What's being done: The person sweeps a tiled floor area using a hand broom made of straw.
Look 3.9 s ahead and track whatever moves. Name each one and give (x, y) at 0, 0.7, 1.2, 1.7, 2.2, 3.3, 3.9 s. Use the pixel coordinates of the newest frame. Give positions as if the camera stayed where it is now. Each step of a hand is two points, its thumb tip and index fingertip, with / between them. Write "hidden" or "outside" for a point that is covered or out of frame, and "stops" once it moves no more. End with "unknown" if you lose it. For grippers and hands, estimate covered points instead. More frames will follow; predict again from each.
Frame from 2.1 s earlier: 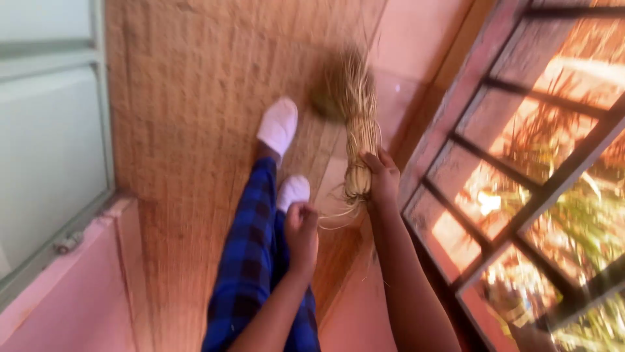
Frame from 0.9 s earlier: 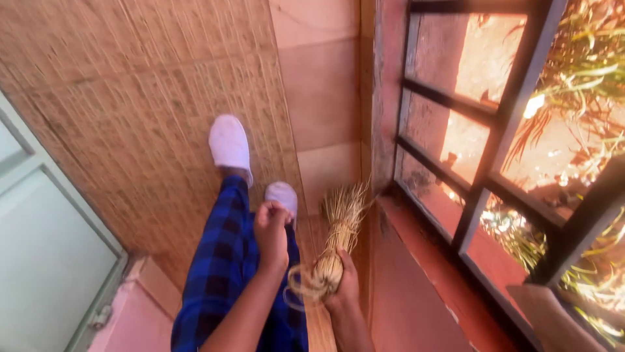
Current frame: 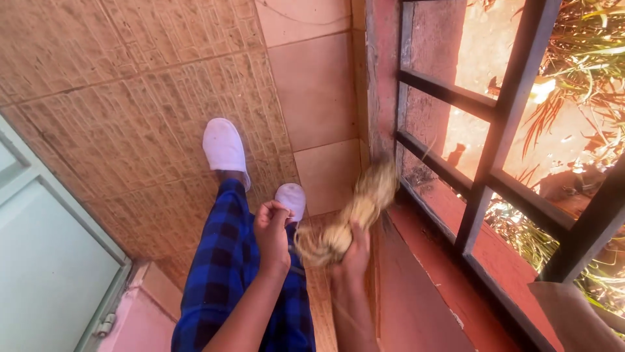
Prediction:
straw hand broom: (359, 213) (340, 225) (321, 163) (278, 132) (292, 235) (232, 203) (216, 259)
left hand: (285, 210)/(282, 209) (279, 213)/(275, 211) (274, 216)/(269, 214) (254, 219)/(246, 220) (245, 252)/(242, 254) (207, 351)/outside outside
right hand: (354, 220)/(354, 212) (346, 223)/(336, 223) (328, 215)/(324, 200) (287, 136)/(272, 147) (302, 247)/(303, 254) (249, 243)/(251, 237) (242, 271)/(241, 270)

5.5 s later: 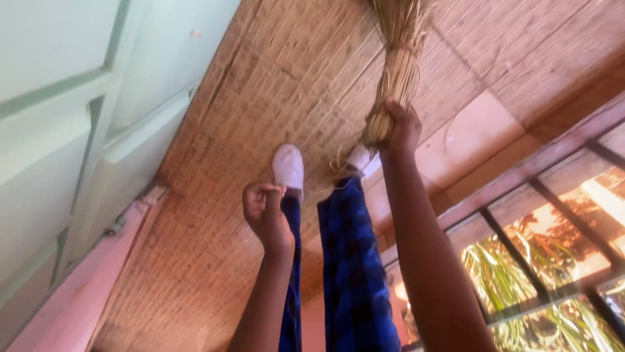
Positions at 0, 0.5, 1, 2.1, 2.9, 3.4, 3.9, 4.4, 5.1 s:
straw hand broom: (402, 51) (365, 94) (353, 141) (497, 109) (490, 102) (445, 183) outside (555, 33) (467, 142)
left hand: (277, 188)/(270, 189) (311, 165)/(306, 165) (368, 137)/(363, 135) (487, 103)/(487, 98) (469, 100)/(472, 96) (470, 103)/(471, 99) (505, 79)/(491, 74) (474, 69)/(462, 63) (488, 82)/(479, 91)
right hand: (392, 107)/(387, 108) (384, 144)/(379, 145) (388, 161)/(386, 155) (497, 107)/(484, 101) (486, 109)/(470, 104) (443, 190)/(429, 186) (578, 53)/(552, 56) (559, 42)/(538, 34) (477, 140)/(466, 128)

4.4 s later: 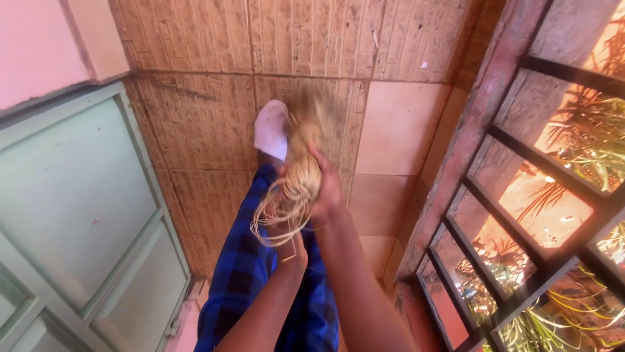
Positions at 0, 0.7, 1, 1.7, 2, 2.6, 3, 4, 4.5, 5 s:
straw hand broom: (306, 147) (357, 201) (355, 122) (384, 132) (385, 210) (376, 80) (370, 239) (358, 130) (354, 273) (324, 246)
left hand: (280, 199)/(279, 191) (301, 194)/(306, 196) (300, 201)/(303, 201) (318, 200)/(321, 202) (312, 204)/(314, 205) (303, 202)/(307, 203) (304, 217)/(311, 216) (280, 269)/(287, 267) (306, 304)/(312, 301) (307, 305)/(313, 301)
right hand: (315, 147)/(292, 160) (365, 192)/(347, 193) (361, 175)/(341, 178) (379, 167)/(371, 163) (380, 242)/(367, 238) (382, 135)/(373, 130) (369, 231)/(358, 229) (373, 162)/(368, 165) (354, 273)/(351, 272) (345, 276)/(345, 274)

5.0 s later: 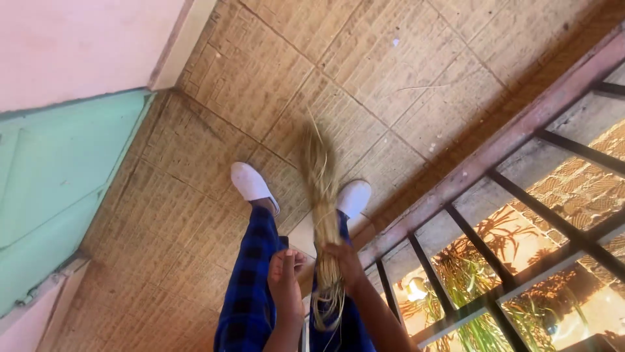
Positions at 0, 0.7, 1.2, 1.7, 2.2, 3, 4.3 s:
straw hand broom: (323, 203) (296, 140) (339, 69) (239, 132) (258, 110) (293, 164) (303, 178)
left hand: (289, 248)/(294, 248) (270, 217)/(277, 218) (257, 196)/(264, 196) (238, 179)/(246, 180) (238, 169)/(244, 171) (240, 182)/(248, 183) (265, 202)/(271, 204)
right hand: (329, 244)/(325, 243) (305, 184)/(304, 183) (349, 105)/(345, 109) (259, 142)/(253, 145) (284, 131)/(279, 137) (317, 180)/(325, 171) (320, 208)/(324, 210)

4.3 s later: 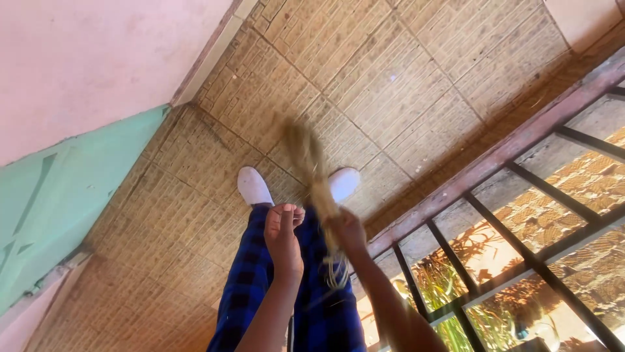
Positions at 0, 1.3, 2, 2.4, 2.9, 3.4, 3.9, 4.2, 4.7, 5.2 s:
straw hand broom: (317, 186) (440, 162) (491, 103) (398, 205) (506, 134) (475, 143) (445, 172) (429, 135) (394, 145) (416, 99)
left hand: (288, 207)/(293, 209) (442, 118)/(437, 124) (451, 113)/(445, 119) (470, 110)/(461, 118) (472, 110)/(463, 117) (454, 103)/(447, 112) (452, 95)/(445, 102) (411, 115)/(408, 120) (377, 126)/(377, 130) (350, 140)/(351, 144)
right hand: (333, 215)/(335, 216) (440, 199)/(425, 197) (487, 129)/(471, 127) (411, 202)/(401, 196) (479, 160)/(467, 157) (480, 143)/(472, 139) (437, 181)/(423, 182) (435, 143)/(421, 138) (413, 159)/(400, 159) (396, 165)/(402, 153)

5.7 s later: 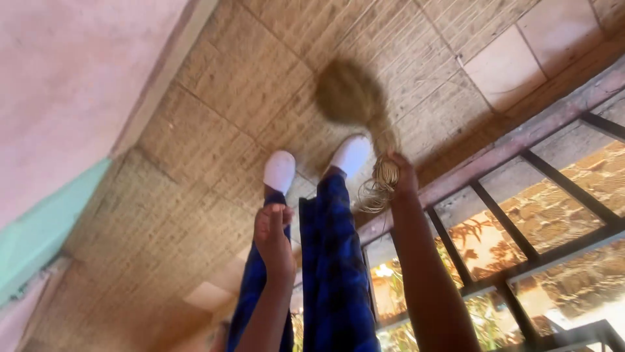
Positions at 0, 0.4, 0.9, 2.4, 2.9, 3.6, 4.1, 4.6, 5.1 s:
straw hand broom: (374, 119) (269, 176) (326, 112) (255, 93) (357, 96) (404, 119) (318, 113) (298, 89) outside
left hand: (278, 209)/(284, 211) (279, 203)/(284, 204) (241, 198)/(248, 199) (211, 208)/(217, 209) (219, 198)/(227, 199) (255, 195)/(260, 197) (283, 179)/(288, 181) (289, 122)/(296, 128) (222, 87)/(229, 92)
right hand: (389, 152)/(382, 155) (290, 202)/(285, 201) (303, 163)/(308, 157) (249, 144)/(255, 136) (350, 132)/(364, 127) (400, 169)/(412, 154) (333, 147)/(344, 127) (306, 130)/(319, 110) (339, 20)/(371, 14)

